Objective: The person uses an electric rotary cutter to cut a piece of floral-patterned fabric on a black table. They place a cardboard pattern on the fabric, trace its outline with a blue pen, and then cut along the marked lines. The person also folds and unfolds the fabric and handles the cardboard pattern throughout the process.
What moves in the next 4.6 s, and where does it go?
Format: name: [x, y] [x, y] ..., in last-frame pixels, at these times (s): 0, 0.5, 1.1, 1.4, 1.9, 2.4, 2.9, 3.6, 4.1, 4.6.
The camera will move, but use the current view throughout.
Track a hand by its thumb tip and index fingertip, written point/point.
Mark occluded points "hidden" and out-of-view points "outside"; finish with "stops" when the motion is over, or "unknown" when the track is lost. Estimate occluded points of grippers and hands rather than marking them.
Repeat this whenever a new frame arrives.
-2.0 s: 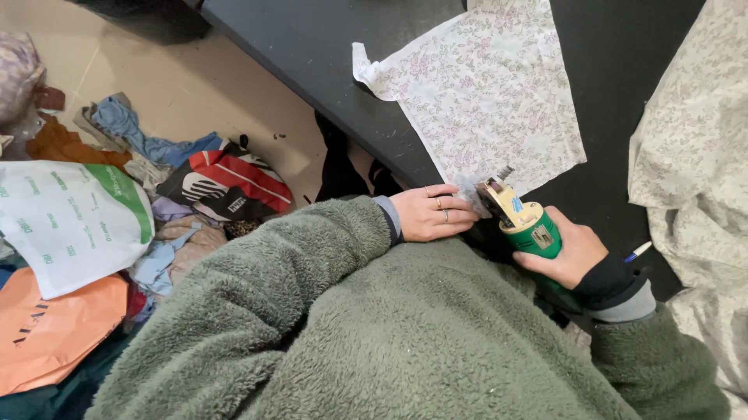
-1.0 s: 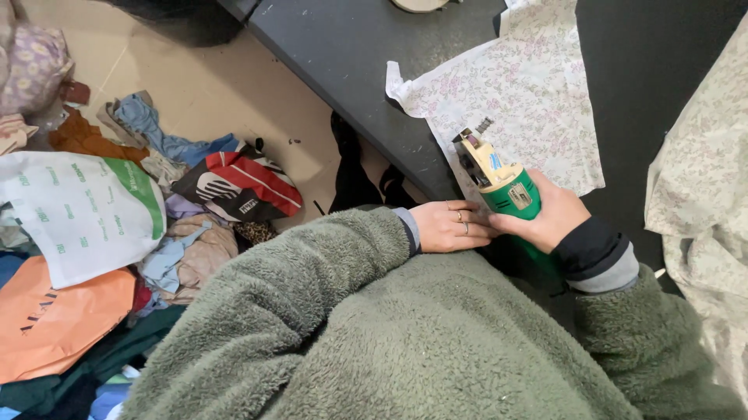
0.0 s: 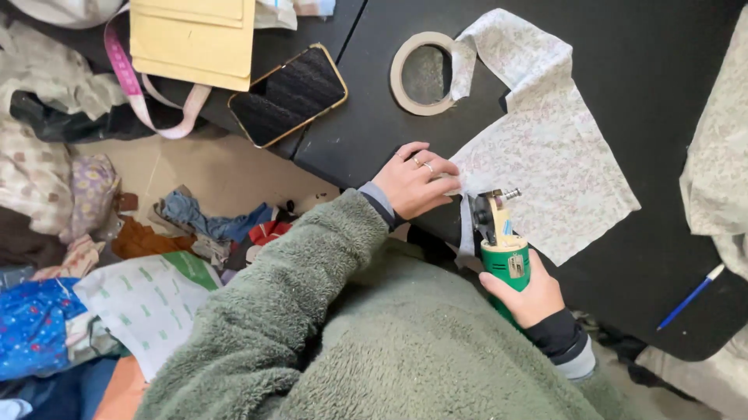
green electric rotary cutter: [505, 257] [478, 263] [480, 239] [483, 227] [488, 204] [497, 187] [519, 181] [574, 153] [602, 167] [616, 230]
small floral fabric sleeve piece: [555, 177] [547, 179] [556, 176] [562, 172] [590, 162] [622, 129] [641, 126] [379, 218] stops
irregular floral fabric offcut: [514, 49] [517, 54] [508, 63] [504, 67] [517, 68] [526, 53] [534, 55] [405, 60] [43, 180] hidden
left hand: [449, 197]/[457, 184] [431, 194]/[451, 191] [429, 194]/[447, 194] [431, 198]/[444, 200] [430, 176]/[445, 177] [432, 123]/[447, 125] [428, 102]/[441, 107] [229, 119]/[225, 117] outside [15, 141]/outside
right hand: [484, 279]/[506, 251] [455, 270]/[475, 257] [458, 245]/[477, 228] [461, 229]/[474, 220] [477, 197]/[481, 195] [501, 173]/[482, 182] [537, 164]/[507, 175] [570, 152]/[541, 150] [625, 120]/[596, 130] [628, 238]/[601, 224]

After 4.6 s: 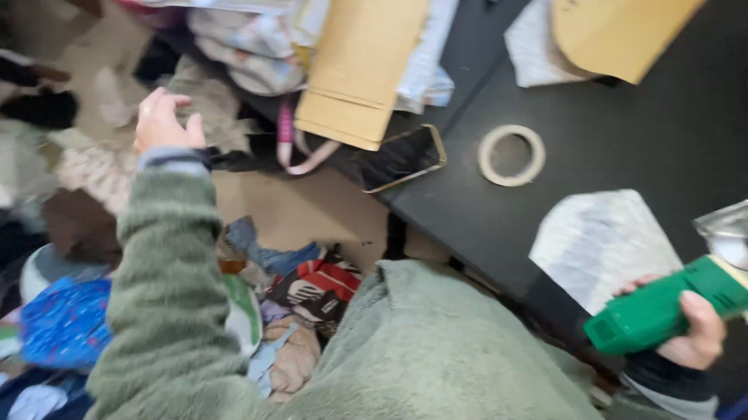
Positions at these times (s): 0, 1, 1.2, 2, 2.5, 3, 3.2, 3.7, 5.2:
green electric rotary cutter: [680, 297] outside outside outside [743, 241] [728, 226] [727, 216] [710, 198] outside
small floral fabric sleeve piece: [602, 243] [629, 202] [624, 199] [605, 197] [585, 203] [572, 204] [569, 202] [560, 204] [634, 223]
left hand: [205, 121]/[196, 110] [620, 277]/[647, 268] [617, 278]/[648, 268] [619, 275]/[648, 267] [622, 283]/[641, 272] [621, 284]/[642, 271] [621, 284]/[642, 270] [615, 283]/[641, 268] [618, 171]/[607, 157]
right hand: [693, 305]/[665, 292] [698, 335]/[698, 296] [703, 333]/[700, 293] [694, 298]/[696, 262] [680, 279]/[685, 247] [667, 261]/[671, 230] [665, 251]/[669, 222] [656, 228]/[659, 202] [670, 287]/[726, 300]

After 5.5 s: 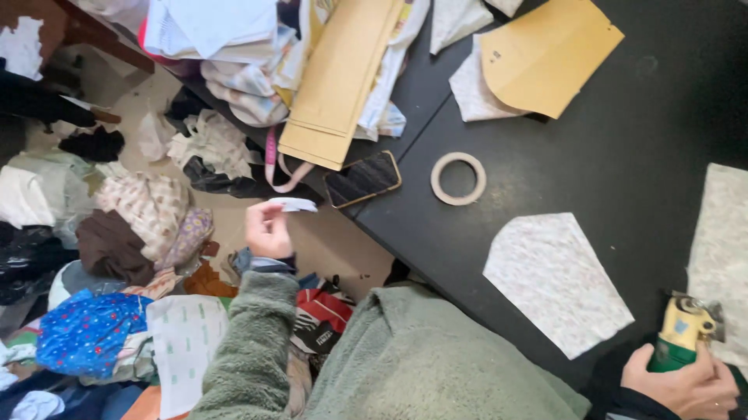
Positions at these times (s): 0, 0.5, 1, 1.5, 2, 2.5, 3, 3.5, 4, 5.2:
green electric rotary cutter: [680, 341] [703, 330] [703, 330] [703, 330] [703, 330] [703, 330] [639, 363] [592, 349] [569, 364] [569, 364]
small floral fabric sleeve piece: [554, 280] [562, 300] [564, 279] [641, 254] [521, 245] [462, 127] [489, 60] stops
cardboard sleeve pattern: [547, 56] [547, 56] [579, 54] [594, 111] [559, 188] [516, 69] [485, 3] stops
large floral fabric sheet: [722, 251] [722, 251] [722, 251] [722, 251] [722, 251] [722, 251] [722, 251] [722, 251] outside outside
blue pen with white cap: [690, 395] [690, 395] [690, 395] [690, 395] [690, 395] [690, 395] [690, 395] [690, 395] outside [580, 395]
left hand: [283, 209]/[281, 206] [262, 152]/[255, 134] [524, 114]/[498, 101] [503, 138]/[501, 129] [462, 211]/[476, 198] [399, 122]/[409, 104] [436, 82]/[456, 56] [657, 265]/[641, 251] outside outside
right hand: [651, 360]/[685, 363] [608, 316]/[632, 319] [604, 307]/[616, 307] [666, 318]/[654, 275] [632, 214]/[638, 194] [665, 310]/[677, 298] [595, 371]/[639, 383] [550, 362]/[584, 371] [602, 408]/outside outside

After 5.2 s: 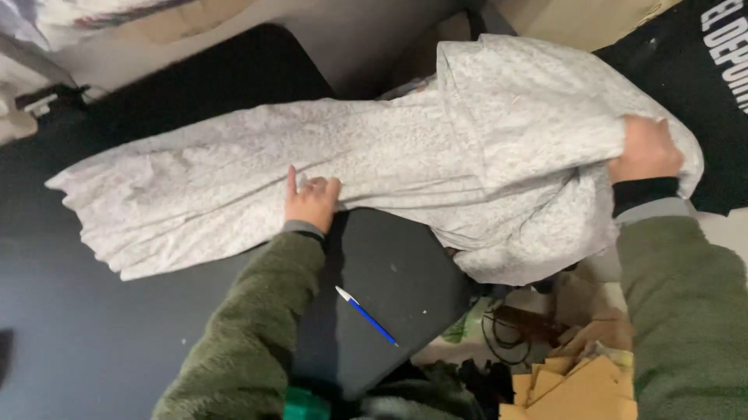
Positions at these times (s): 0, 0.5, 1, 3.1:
large floral fabric sheet: [421, 157] [375, 119] [345, 268] [297, 297]
right hand: [625, 155]/[628, 137] [625, 72]/[637, 54] [550, 72]/[562, 57] [487, 275]/[483, 264]

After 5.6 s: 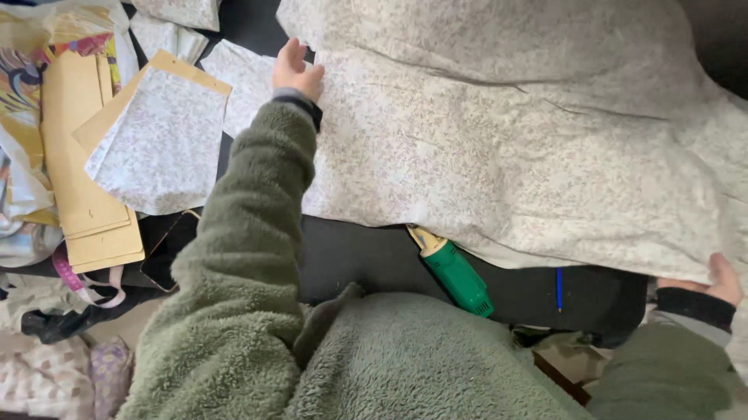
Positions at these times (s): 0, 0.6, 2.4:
large floral fabric sheet: [503, 146] [485, 197] [475, 210]
left hand: [320, 66]/[296, 41] [306, 244]/[277, 226] [301, 202]/[294, 189]
right hand: outside/[729, 252] [637, 315]/[631, 313] [672, 292]/[686, 288]

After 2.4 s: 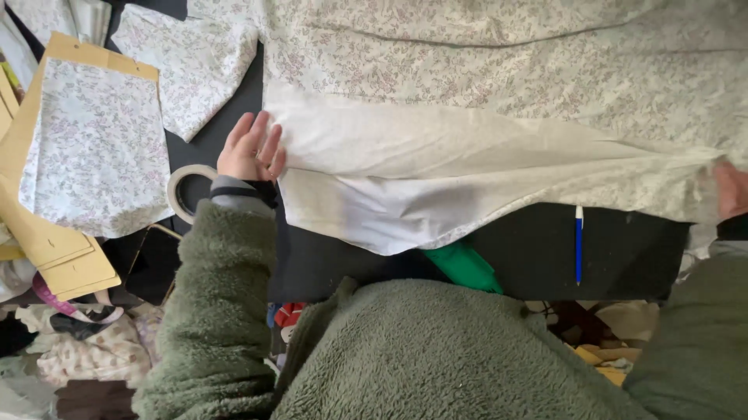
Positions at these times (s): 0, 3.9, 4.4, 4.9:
large floral fabric sheet: [479, 99] [510, 126] [520, 60] hidden
left hand: [252, 131]/[243, 113] [279, 210]/[279, 201] [283, 71]/[275, 64] [273, 70]/[283, 44]

